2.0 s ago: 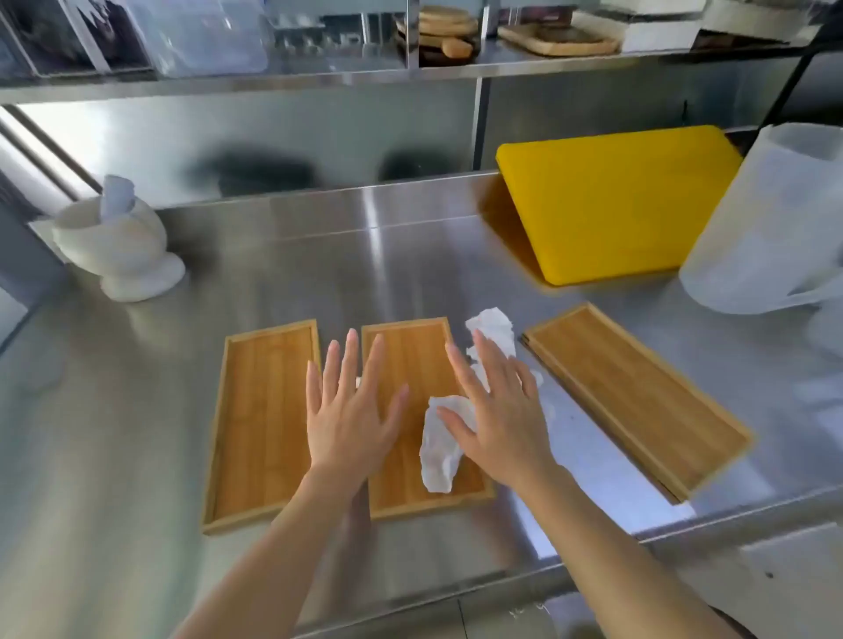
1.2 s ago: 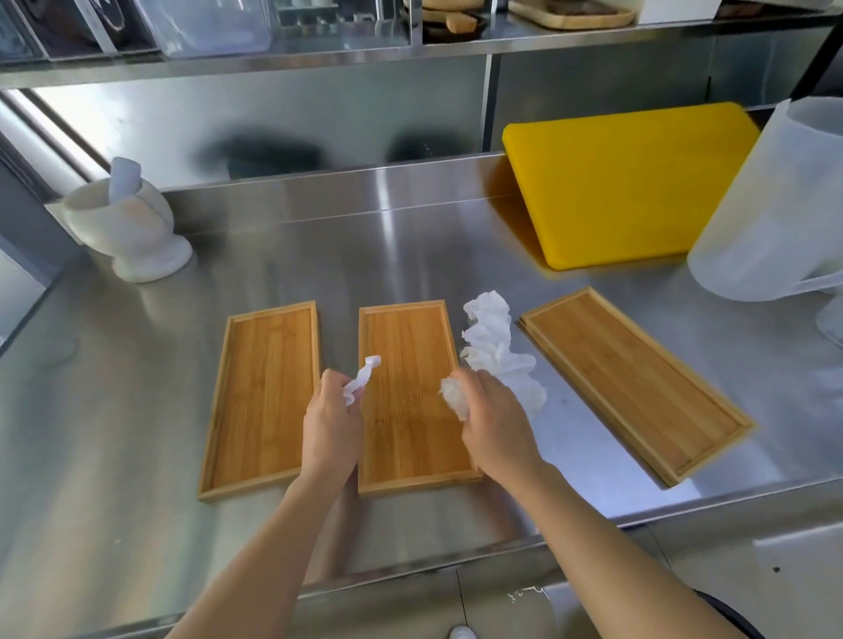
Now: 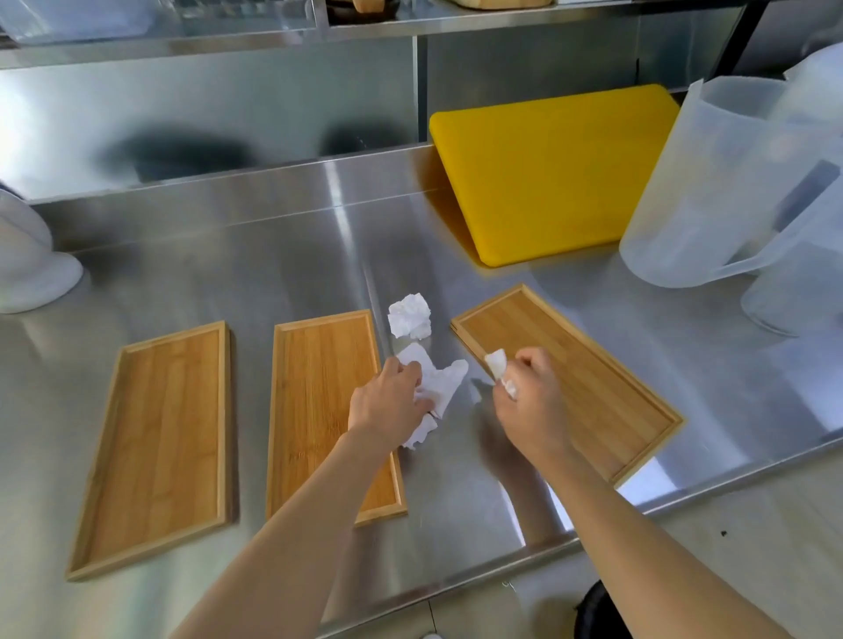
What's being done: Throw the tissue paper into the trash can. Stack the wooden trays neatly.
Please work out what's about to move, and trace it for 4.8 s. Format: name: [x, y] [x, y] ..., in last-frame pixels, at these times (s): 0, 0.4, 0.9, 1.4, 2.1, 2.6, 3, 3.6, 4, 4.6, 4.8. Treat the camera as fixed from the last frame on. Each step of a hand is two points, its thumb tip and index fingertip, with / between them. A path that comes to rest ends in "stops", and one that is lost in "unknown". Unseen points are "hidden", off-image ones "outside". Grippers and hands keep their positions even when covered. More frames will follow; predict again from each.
crumpled white tissue: [419, 424] [405, 395] [378, 330] [424, 371] [667, 504] outside outside outside outside hidden hidden
crumpled white tissue: [501, 370] [474, 353] [449, 383] [549, 389] outside outside outside outside outside hidden hidden
crumpled white tissue: [410, 316] [410, 316] [410, 316] [431, 342] [677, 465] [765, 621] outside outside outside hidden hidden
crumpled white tissue: [439, 378] [439, 378] [421, 374] [527, 366] outside outside outside outside outside hidden hidden
left hand: [429, 388]/[416, 373] [401, 369]/[396, 366] [389, 308]/[364, 305] [415, 359]/[422, 353] [674, 467]/[664, 481] outside outside outside/[718, 620] outside/[834, 518] [489, 388]/[458, 336] [371, 403]/[349, 359]
right hand: [500, 383]/[507, 387] [464, 347]/[457, 338] [433, 379]/[442, 373] [540, 380]/[548, 385] outside outside outside outside outside [617, 407]/[629, 351] [471, 413]/[487, 370]

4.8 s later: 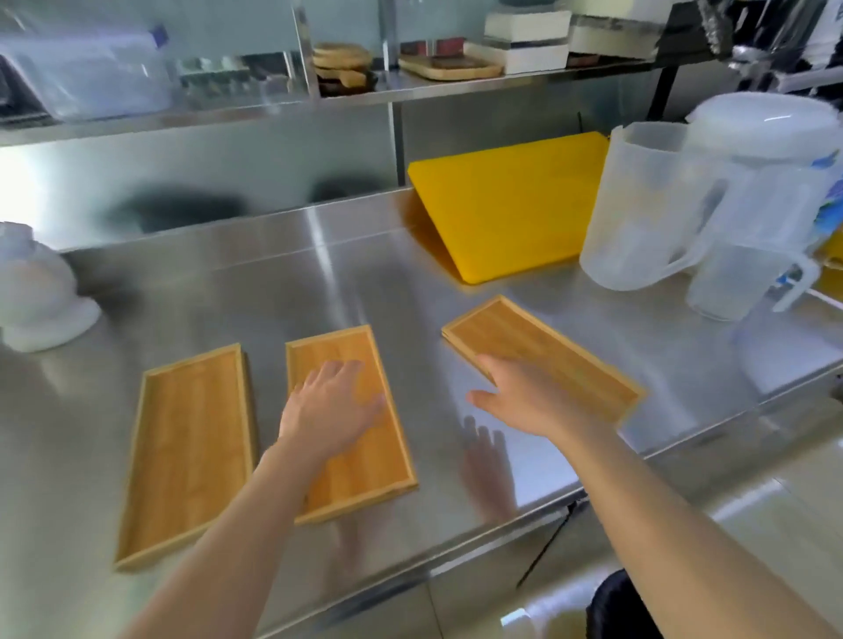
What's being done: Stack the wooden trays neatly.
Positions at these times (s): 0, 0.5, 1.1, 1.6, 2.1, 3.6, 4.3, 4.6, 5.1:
rectangular wooden tray: [345, 419] [338, 409] [354, 423] [466, 369] [544, 357] [421, 378] [413, 379] stops
rectangular wooden tray: [543, 362] [543, 362] [543, 362] [543, 362] [543, 362] [470, 454] [459, 453] stops
left hand: [381, 389]/[358, 357] [356, 454]/[318, 419] [302, 438]/[311, 447] [431, 386]/[428, 401] [536, 380]/[518, 374] [415, 404]/[398, 396] [438, 471]/[405, 426] [437, 474]/[411, 435] [437, 472]/[417, 441]
right hand: [466, 387]/[477, 355] [353, 450]/[378, 415] [380, 406]/[407, 405] [511, 350]/[510, 346] [597, 333]/[599, 346] [465, 367]/[462, 360] [477, 447]/[457, 370] [473, 449]/[457, 368] [468, 445]/[455, 369]

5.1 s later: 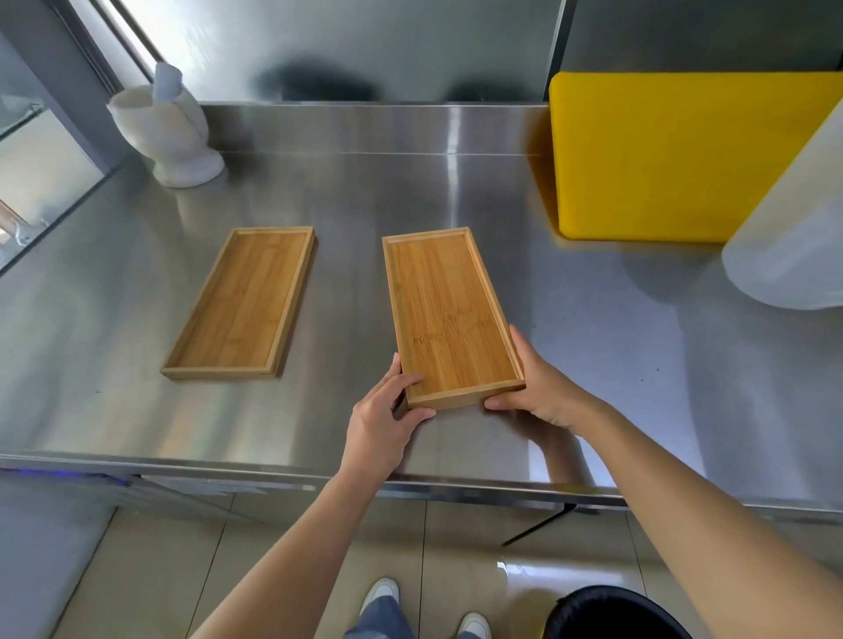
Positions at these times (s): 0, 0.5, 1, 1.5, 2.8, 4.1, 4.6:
rectangular wooden tray: [447, 314] [446, 314] [466, 394] stops
rectangular wooden tray: [246, 299] [246, 299] [246, 299] [248, 298] [410, 261] [449, 301] [450, 303]
left hand: [432, 411]/[424, 375] [431, 405]/[423, 373] [322, 337]/[304, 310] [214, 339]/[168, 315] [375, 305]/[366, 311] [446, 402]/[404, 341] [441, 394]/[413, 338]
right hand: [475, 400]/[496, 321] [470, 398]/[499, 322] [421, 298]/[442, 266] [230, 329]/[290, 298] [476, 281]/[468, 261] [473, 386]/[510, 314] [474, 389]/[510, 317]

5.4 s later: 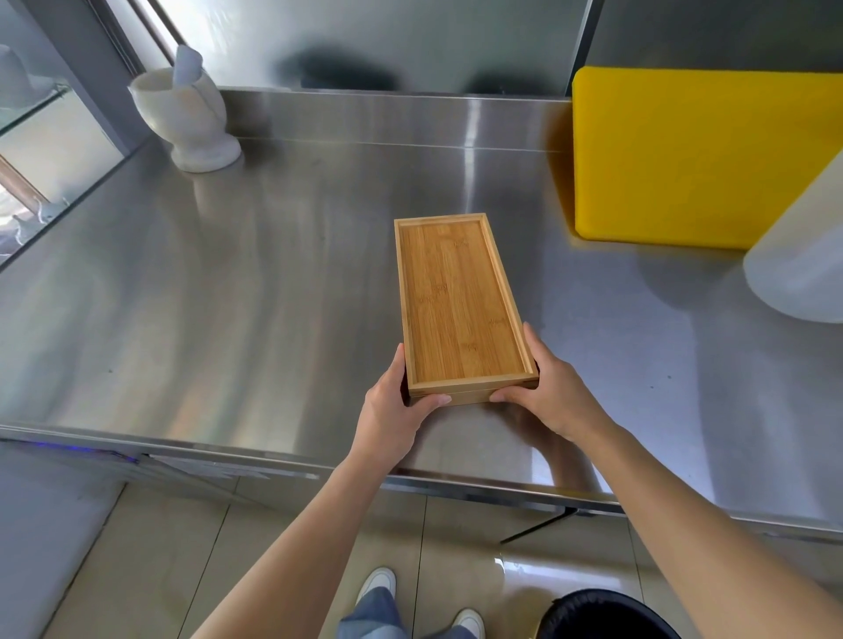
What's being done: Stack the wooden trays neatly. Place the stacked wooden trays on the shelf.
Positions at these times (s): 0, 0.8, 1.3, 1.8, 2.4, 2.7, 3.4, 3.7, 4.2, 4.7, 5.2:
rectangular wooden tray: [470, 394] [470, 394] [465, 397] [471, 437] [463, 421] [464, 379] [439, 59] outside outside outside outside
rectangular wooden tray: [470, 401] [470, 401] [466, 405] [474, 449] [465, 441] [467, 398] [432, 54] outside outside outside outside
rectangular wooden tray: [458, 300] [459, 300] [461, 301] [458, 334] [448, 329] [452, 279] outside outside outside stops
left hand: [449, 392]/[421, 335] [443, 397]/[418, 338] [445, 328]/[429, 347] [425, 348]/[419, 373] [409, 360]/[407, 360] [407, 313]/[404, 301] outside outside outside outside outside
right hand: [484, 390]/[521, 318] [491, 396]/[519, 322] [486, 380]/[496, 337] [521, 361]/[499, 365] [500, 359]/[488, 356] [509, 311]/[494, 309] outside outside outside outside outside

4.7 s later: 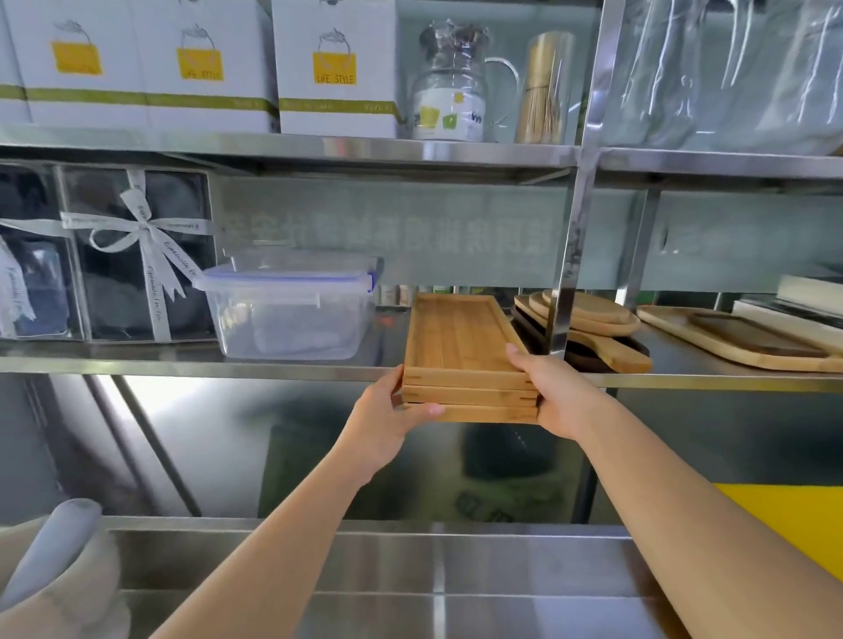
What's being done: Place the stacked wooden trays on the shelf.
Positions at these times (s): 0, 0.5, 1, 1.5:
rectangular wooden tray: [470, 397] [465, 390] [459, 373] [452, 349]
rectangular wooden tray: [470, 414] [465, 407] [459, 386] [451, 362]
rectangular wooden tray: [461, 335] [461, 336] [458, 326] [451, 313]
left hand: [446, 400]/[429, 370] [431, 401]/[420, 375] [428, 378]/[413, 357] [422, 355]/[406, 344]
right hand: [501, 345]/[502, 361] [484, 408]/[494, 361] [479, 387]/[490, 348] [471, 362]/[491, 332]

